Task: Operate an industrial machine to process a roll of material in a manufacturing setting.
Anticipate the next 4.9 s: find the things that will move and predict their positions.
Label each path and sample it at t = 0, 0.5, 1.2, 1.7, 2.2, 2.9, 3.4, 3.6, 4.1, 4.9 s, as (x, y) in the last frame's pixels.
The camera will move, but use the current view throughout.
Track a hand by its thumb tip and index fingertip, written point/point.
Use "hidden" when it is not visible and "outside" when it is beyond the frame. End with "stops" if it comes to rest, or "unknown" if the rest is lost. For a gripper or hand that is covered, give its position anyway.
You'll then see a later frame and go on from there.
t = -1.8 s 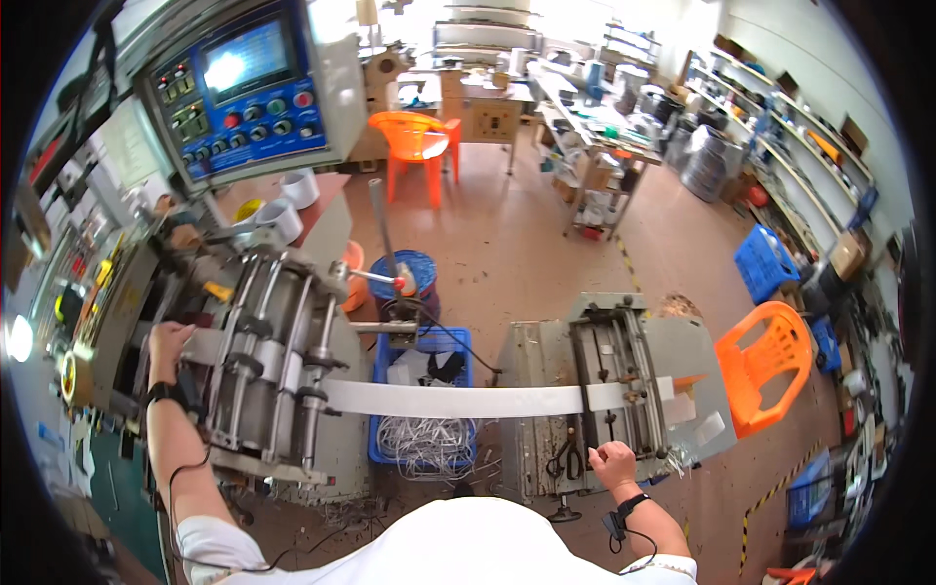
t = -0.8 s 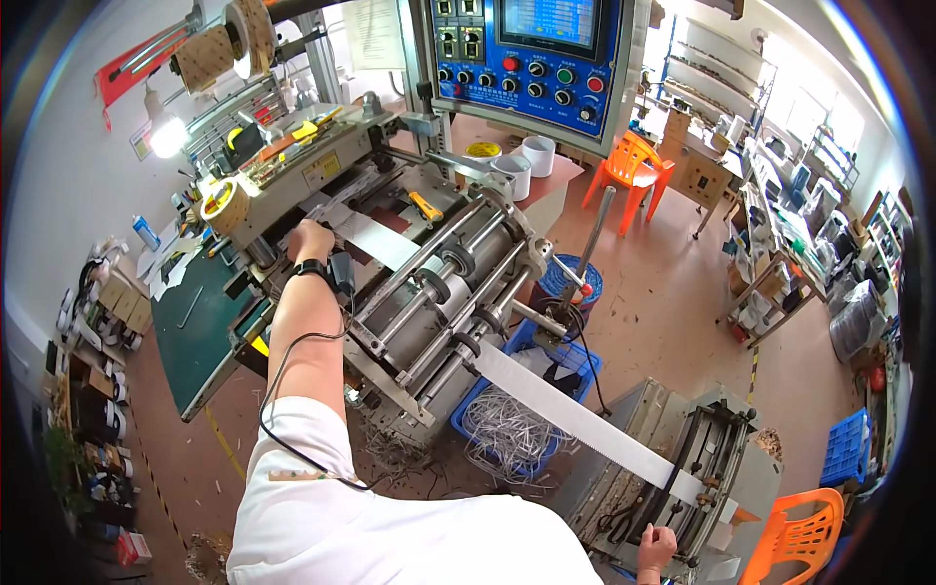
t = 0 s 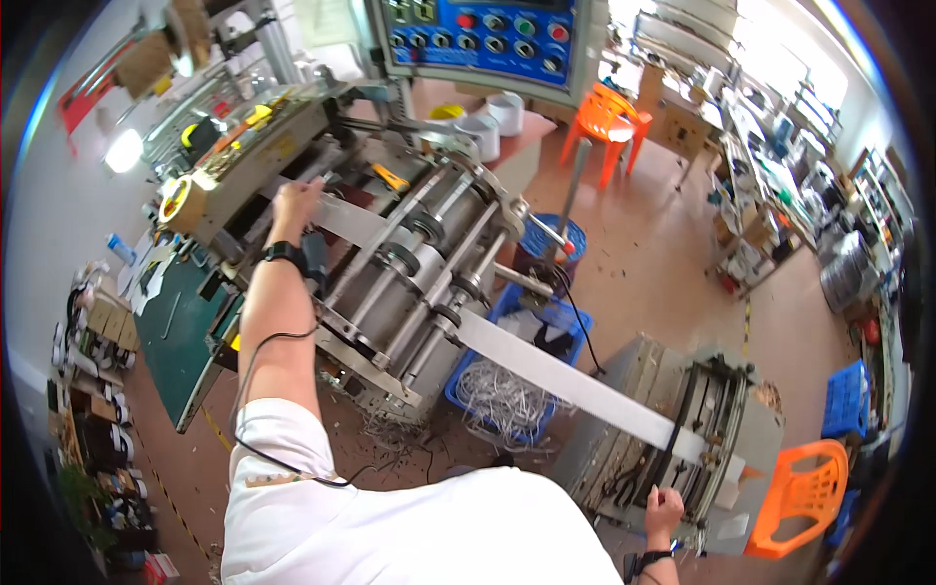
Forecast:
fringed white waste trim: (310, 202) (316, 207) (310, 208) (316, 210) (323, 211) (329, 212) (331, 220) (325, 210) (302, 199) (303, 205)
left hand: (319, 182)/(308, 191) (316, 187)/(309, 192) (308, 186)/(304, 188) (313, 197)/(319, 192) (327, 187)/(319, 200) (325, 201)/(324, 200) (325, 211)/(337, 200) (316, 214)/(322, 209) (305, 200)/(291, 206) (299, 190)/(293, 185)

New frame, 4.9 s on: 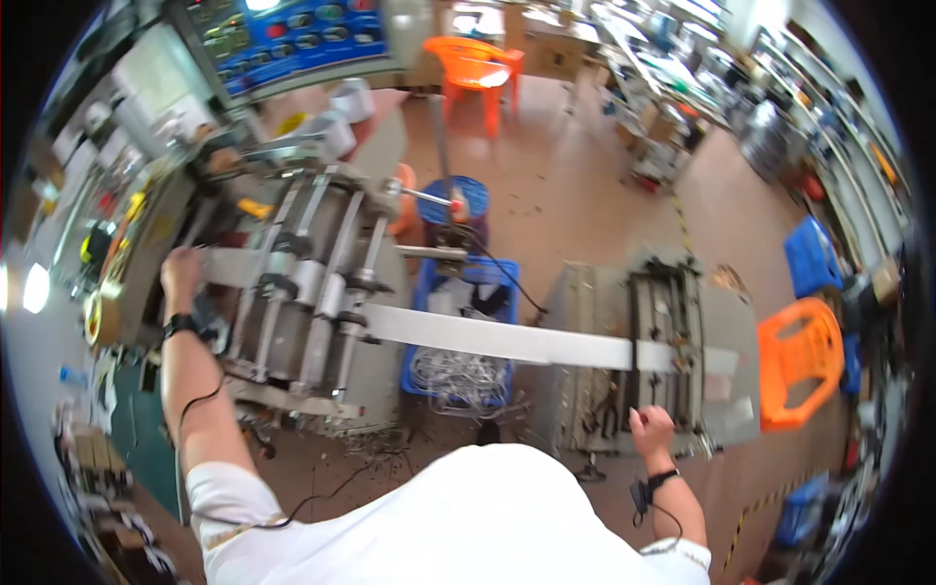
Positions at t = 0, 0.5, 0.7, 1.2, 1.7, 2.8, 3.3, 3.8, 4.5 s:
fringed white waste trim: (202, 263) (204, 267) (205, 260) (199, 259) (203, 267) (211, 274) (188, 275) (189, 264) (181, 288)
thin white scrap strip: hidden hidden hidden (560, 368) (480, 397) hidden hidden hidden hidden
left hand: (193, 251)/(188, 248) (199, 242)/(198, 241) (198, 235)/(194, 245) (191, 236)/(189, 244) (195, 241)/(196, 237) (209, 257)/(216, 243) (187, 294)/(186, 302) (164, 251)/(171, 257) (162, 287)/(170, 300)
right hand: (635, 412)/(641, 420) (635, 414)/(641, 423) (634, 415)/(641, 424) (565, 390)/(559, 391) (482, 422)/(483, 423) (533, 451)/(536, 444) (558, 466)/(557, 461) (550, 454)/(550, 449) (519, 435)/(519, 430)

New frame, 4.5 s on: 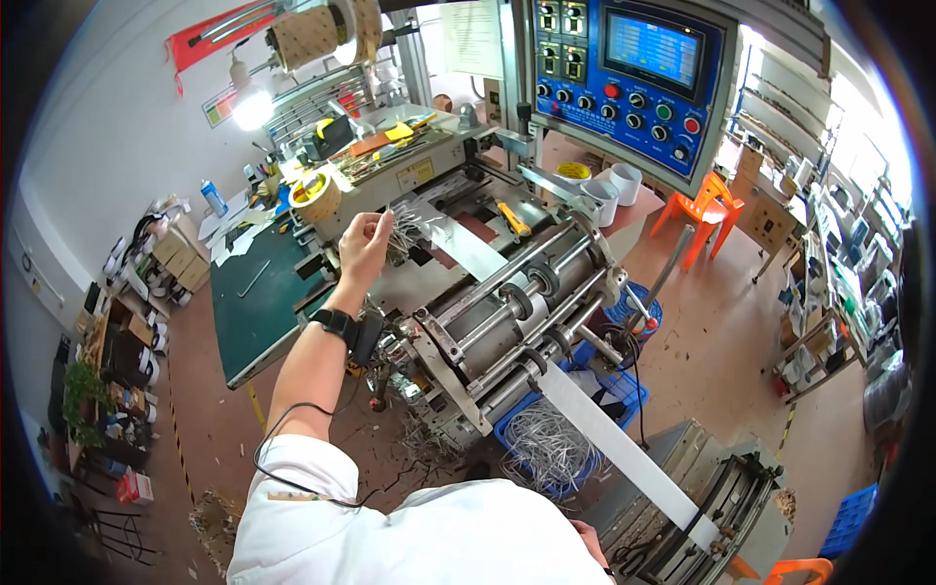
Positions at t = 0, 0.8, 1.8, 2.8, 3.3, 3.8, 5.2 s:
fringed white waste trim: (405, 230) (399, 252) (388, 294) (391, 288) (402, 269) (411, 258) (395, 300)
left hand: (391, 216)/(386, 230) (361, 249)/(375, 257) (355, 314)/(366, 325) (366, 341)/(378, 355) (433, 317)/(443, 331) (391, 245)/(387, 232) (352, 347)/(361, 357)
right hand: (562, 527)/(564, 523) (567, 514)/(569, 509) (563, 500)/(566, 496) (557, 499)/(559, 497) (557, 504)/(557, 500) (556, 507)/(556, 504) (561, 499)/(562, 497)

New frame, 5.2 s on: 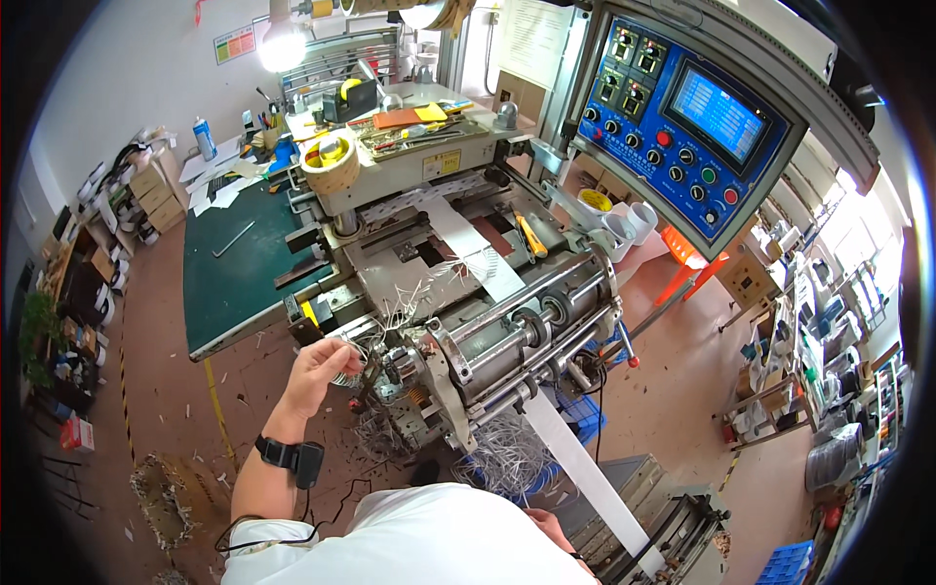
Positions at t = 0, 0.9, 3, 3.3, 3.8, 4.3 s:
fringed white waste trim: (402, 304) (452, 271) (420, 250) (420, 250) (439, 253) (421, 233)
left hand: (345, 347)/(353, 359) (457, 254)/(469, 253) (282, 369)/(283, 363) (315, 347)/(318, 341) (435, 256)/(435, 236) (428, 232)/(433, 231)
right hand: (522, 515)/(522, 513) (520, 528)/(519, 527) (507, 513)/(508, 514) (534, 493)/(545, 490) (505, 510)/(508, 509) (503, 547)/(502, 549)

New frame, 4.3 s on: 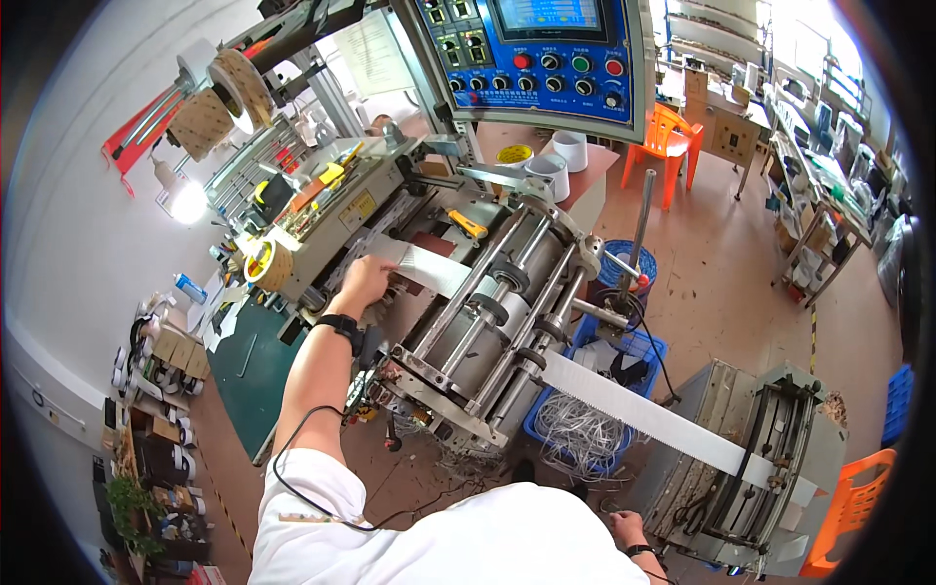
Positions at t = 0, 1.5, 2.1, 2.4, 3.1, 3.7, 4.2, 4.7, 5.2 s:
fringed white waste trim: (386, 272) (376, 243) (376, 235) (373, 235) (404, 261) (382, 246) (397, 249) stops
left hand: (385, 270)/(391, 266) (363, 218)/(369, 222) (385, 225)/(384, 231) (379, 224)/(375, 229) (406, 249)/(408, 248) (379, 261)/(371, 261) (395, 237)/(382, 247) (389, 249)/(382, 251) (387, 254)/(383, 250)

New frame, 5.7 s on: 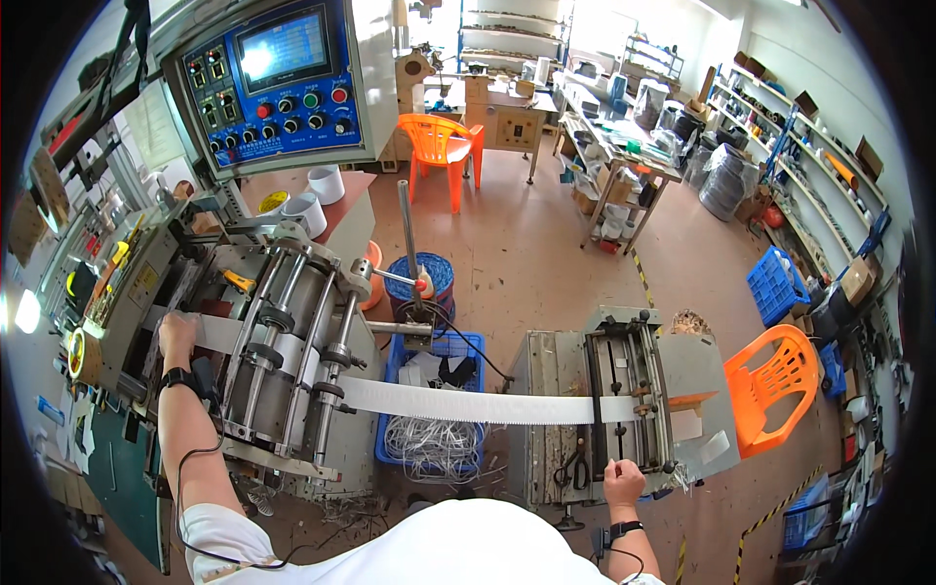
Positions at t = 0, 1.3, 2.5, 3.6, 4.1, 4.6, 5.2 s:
fringed white waste trim: (192, 325) (181, 334) (192, 327) (188, 324) (198, 322) (199, 330) (176, 338)
left hand: (190, 321)/(180, 323) (178, 324)/(173, 326) (187, 312)/(179, 323) (176, 293)/(174, 314) (195, 304)/(190, 306) (190, 329)/(194, 324) (172, 335)/(170, 338)

